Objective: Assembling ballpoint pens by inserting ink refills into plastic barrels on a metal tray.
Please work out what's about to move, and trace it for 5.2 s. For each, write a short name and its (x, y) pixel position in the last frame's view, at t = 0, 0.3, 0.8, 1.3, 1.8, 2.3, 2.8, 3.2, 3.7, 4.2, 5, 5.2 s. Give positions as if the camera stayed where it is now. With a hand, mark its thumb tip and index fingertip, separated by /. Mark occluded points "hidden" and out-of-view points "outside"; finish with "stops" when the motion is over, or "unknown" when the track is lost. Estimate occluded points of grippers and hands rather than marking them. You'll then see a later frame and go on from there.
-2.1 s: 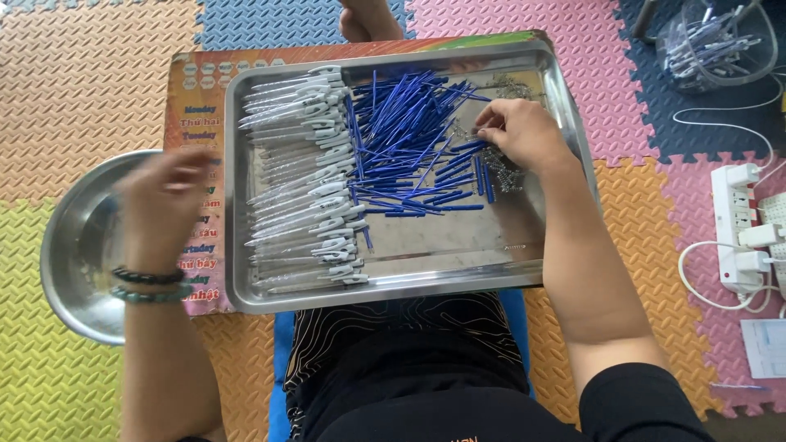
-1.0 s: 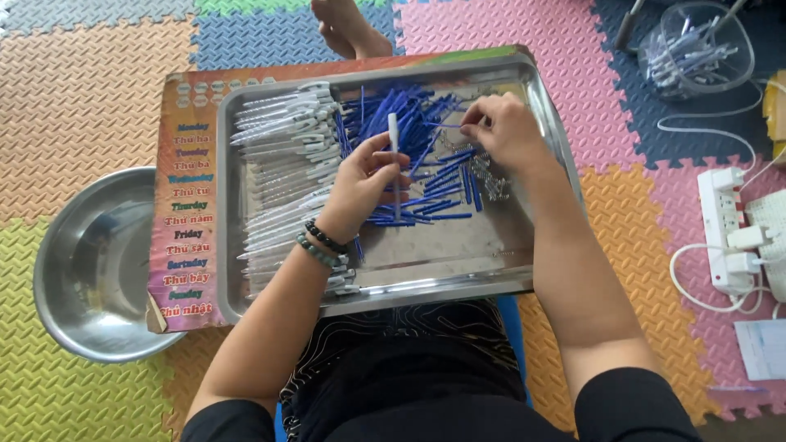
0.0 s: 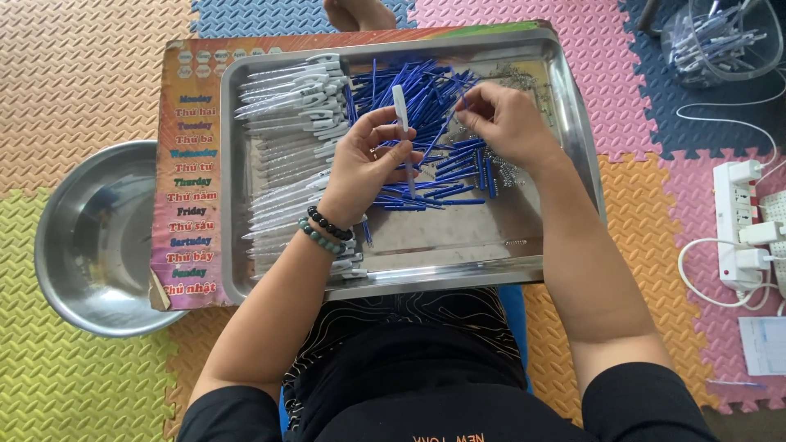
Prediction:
metal tray: (404, 166) (404, 166) (404, 166) (404, 166) (403, 172) (393, 181) (385, 189) (394, 182) stops
clear pen barrel with white clip: (405, 138) (383, 120) (357, 109) (362, 116) (396, 134) (410, 157) (394, 159) (412, 124) (426, 133) (456, 155) stops
thin wooden toothpick: hidden hidden hidden hidden hidden hidden hidden hidden hidden (550, 95) (519, 118) (513, 122)
blue ink refill: (441, 130) (437, 137) (438, 138) (492, 120) hidden hidden hidden hidden hidden hidden hidden hidden
left hand: (409, 147)/(401, 112) (390, 128)/(374, 101) (353, 107)/(340, 100) (356, 111)/(336, 99) (398, 129)/(383, 100) (410, 161)/(401, 124) (393, 166)/(388, 125) (416, 135)/(406, 95) (422, 132)/(425, 113) (450, 153)/(456, 144) stops
right hand: (461, 120)/(459, 111) (460, 126)/(457, 104) (457, 121)/(453, 111) (505, 124)/(499, 117) (574, 131)/(581, 116) (564, 179)/(578, 154) (558, 203)/(571, 181) (536, 42)/(517, 22) (518, 1)/outside (550, 100)/(574, 67) (521, 120)/(530, 99) (508, 128)/(516, 111)

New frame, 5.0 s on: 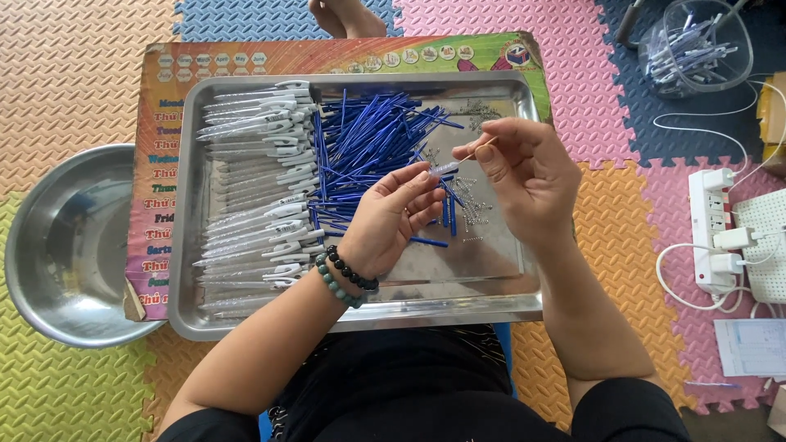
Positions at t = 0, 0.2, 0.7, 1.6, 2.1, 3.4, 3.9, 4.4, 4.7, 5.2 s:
clear pen barrel with white clip: (426, 178) (428, 174) (426, 174) (366, 163) (370, 148) (386, 184) (382, 191) (381, 188) (381, 187) (395, 203)
left hand: (420, 176)/(424, 166) (419, 174)/(422, 164) (422, 173)/(425, 164) (365, 159)/(349, 117) (370, 146)/(351, 103) (393, 178)/(395, 141) (393, 188)/(398, 150) (389, 183)/(393, 144) (385, 183)/(389, 142) (397, 210)/(409, 161)
right hand: (480, 150)/(490, 130) (469, 157)/(476, 140) (484, 150)/(482, 145) (480, 48)/(470, 42) (527, 106)/(518, 65) (414, 124)/(416, 111) (405, 140)/(416, 131) (426, 130)/(428, 127) (440, 142)/(430, 122) (486, 86)/(488, 66)

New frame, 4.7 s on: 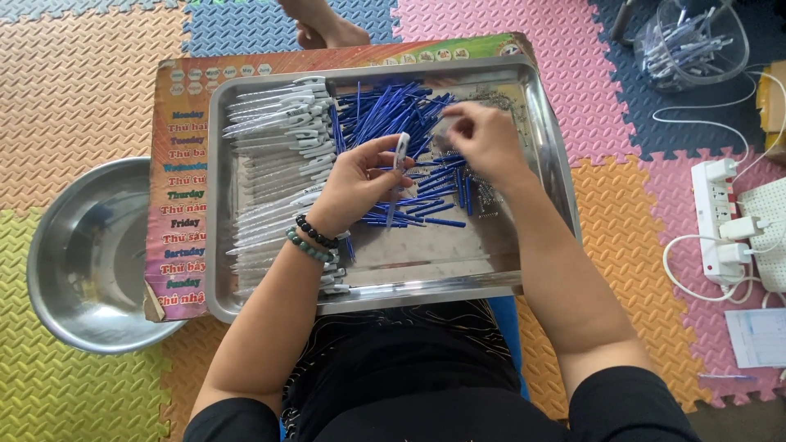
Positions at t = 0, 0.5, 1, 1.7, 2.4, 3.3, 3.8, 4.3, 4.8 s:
clear pen barrel with white clip: (397, 178) (411, 192) (408, 193) (367, 150) (379, 156) (409, 189) (407, 189) (408, 188) (404, 181)
blue ink refill: hidden (466, 107) (430, 138) hidden hidden hidden hidden hidden hidden
left hand: (401, 174)/(404, 135) (413, 198)/(423, 153) (411, 197)/(421, 150) (369, 144)/(344, 86) (382, 151)/(373, 102) (412, 192)/(420, 146) (412, 190)/(421, 156) (413, 188)/(422, 155) (409, 180)/(418, 147)
right hand: (450, 136)/(441, 117) (497, 77)/(498, 58) (439, 119)/(444, 90) (403, 184)/(398, 178) (405, 222)/(409, 215) (434, 121)/(443, 96) (441, 110)/(444, 112) (436, 118)/(451, 123) (432, 125)/(438, 121)

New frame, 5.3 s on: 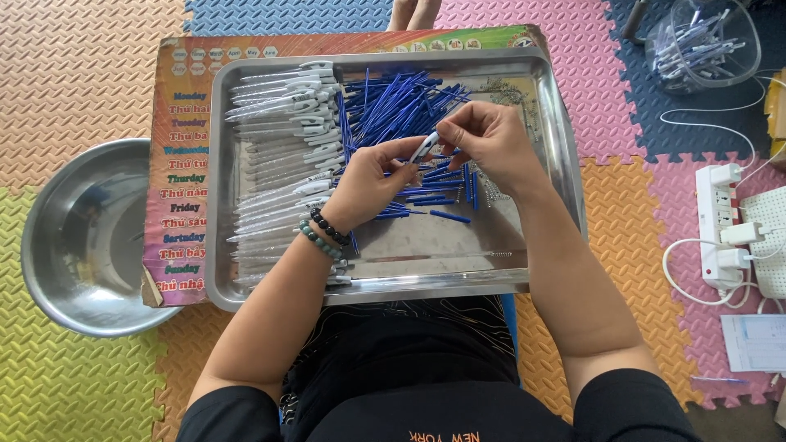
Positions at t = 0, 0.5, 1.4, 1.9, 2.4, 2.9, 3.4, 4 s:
clear pen barrel with white clip: (408, 166) (409, 166) (412, 166) (413, 167) (375, 139) (117, 191) (113, 208) hidden
left hand: (413, 170)/(424, 135) (412, 173)/(424, 139) (415, 176)/(429, 143) (415, 177)/(428, 144) (374, 148)/(377, 91) (118, 201)/(107, 174) (114, 224)/(107, 196) (336, 215)/(330, 173)
right hand: (436, 123)/(442, 131) (438, 123)/(449, 138) (438, 119)/(446, 144) (436, 116)/(449, 151) (481, 162)/(486, 157) (507, 221)/(511, 215) (445, 203)/(444, 199) (429, 199)/(433, 187)

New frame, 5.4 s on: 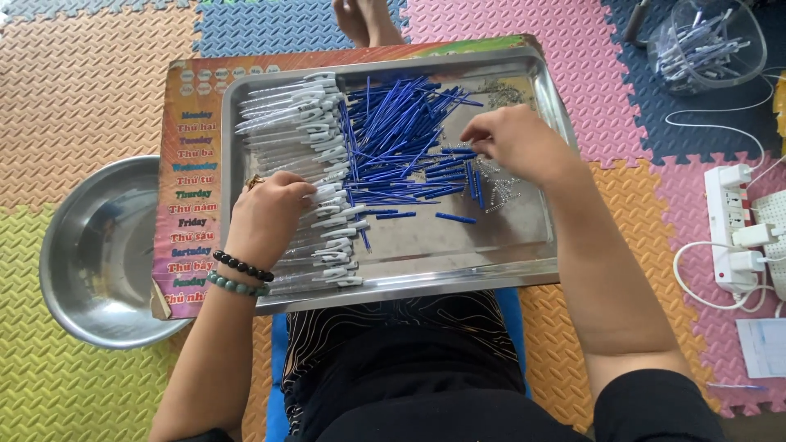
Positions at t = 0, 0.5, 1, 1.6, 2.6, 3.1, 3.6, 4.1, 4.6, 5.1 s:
clear pen barrel with white clip: hidden (387, 165) (398, 174) (392, 167) (393, 174) (402, 185) (390, 174) (391, 169) (402, 189) (396, 184)
blue ink refill: hidden hidden hidden hidden hidden hidden hidden hidden (447, 101) (407, 131)
left hand: (304, 189)/(310, 191) (389, 148)/(392, 126) (401, 161)/(396, 130) (397, 152)/(379, 124) (397, 158)/(379, 130) (409, 176)/(408, 142) (392, 162)/(389, 116) (388, 154)/(384, 111) (405, 180)/(413, 140) (397, 170)/(400, 126)
right hand: (474, 148)/(466, 142) (446, 129)/(432, 109) (431, 118)/(424, 93) (407, 134)/(400, 118) (403, 147)/(407, 142) (410, 132)/(415, 126) (409, 124)/(402, 117) (421, 124)/(417, 122) (460, 81)/(475, 54) (421, 113)/(415, 119)

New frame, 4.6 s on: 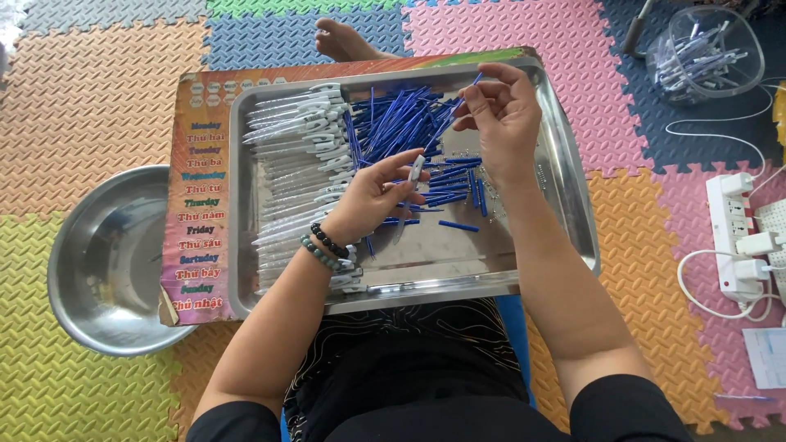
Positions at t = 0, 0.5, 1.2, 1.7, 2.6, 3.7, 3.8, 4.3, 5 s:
blue ink refill: (453, 112) (413, 141) hidden hidden hidden hidden hidden hidden hidden
short blue plastic plunger tube: hidden hidden hidden hidden (430, 140) (423, 156) hidden hidden hidden
left hand: (411, 188)/(419, 149) (403, 178)/(407, 136) (400, 174)/(396, 139) (406, 179)/(405, 147) (413, 190)/(420, 163) (409, 185)/(418, 162) (410, 186)/(418, 163) (411, 188)/(421, 161) (413, 193)/(425, 166)
right hand: (466, 93)/(481, 68) (428, 123)/(422, 129) (461, 161)/(466, 160) (426, 150)/(428, 142) (422, 136)/(439, 126) (423, 147)/(430, 152) (420, 148)/(430, 155) (422, 146)/(426, 148) (421, 149)/(433, 160)

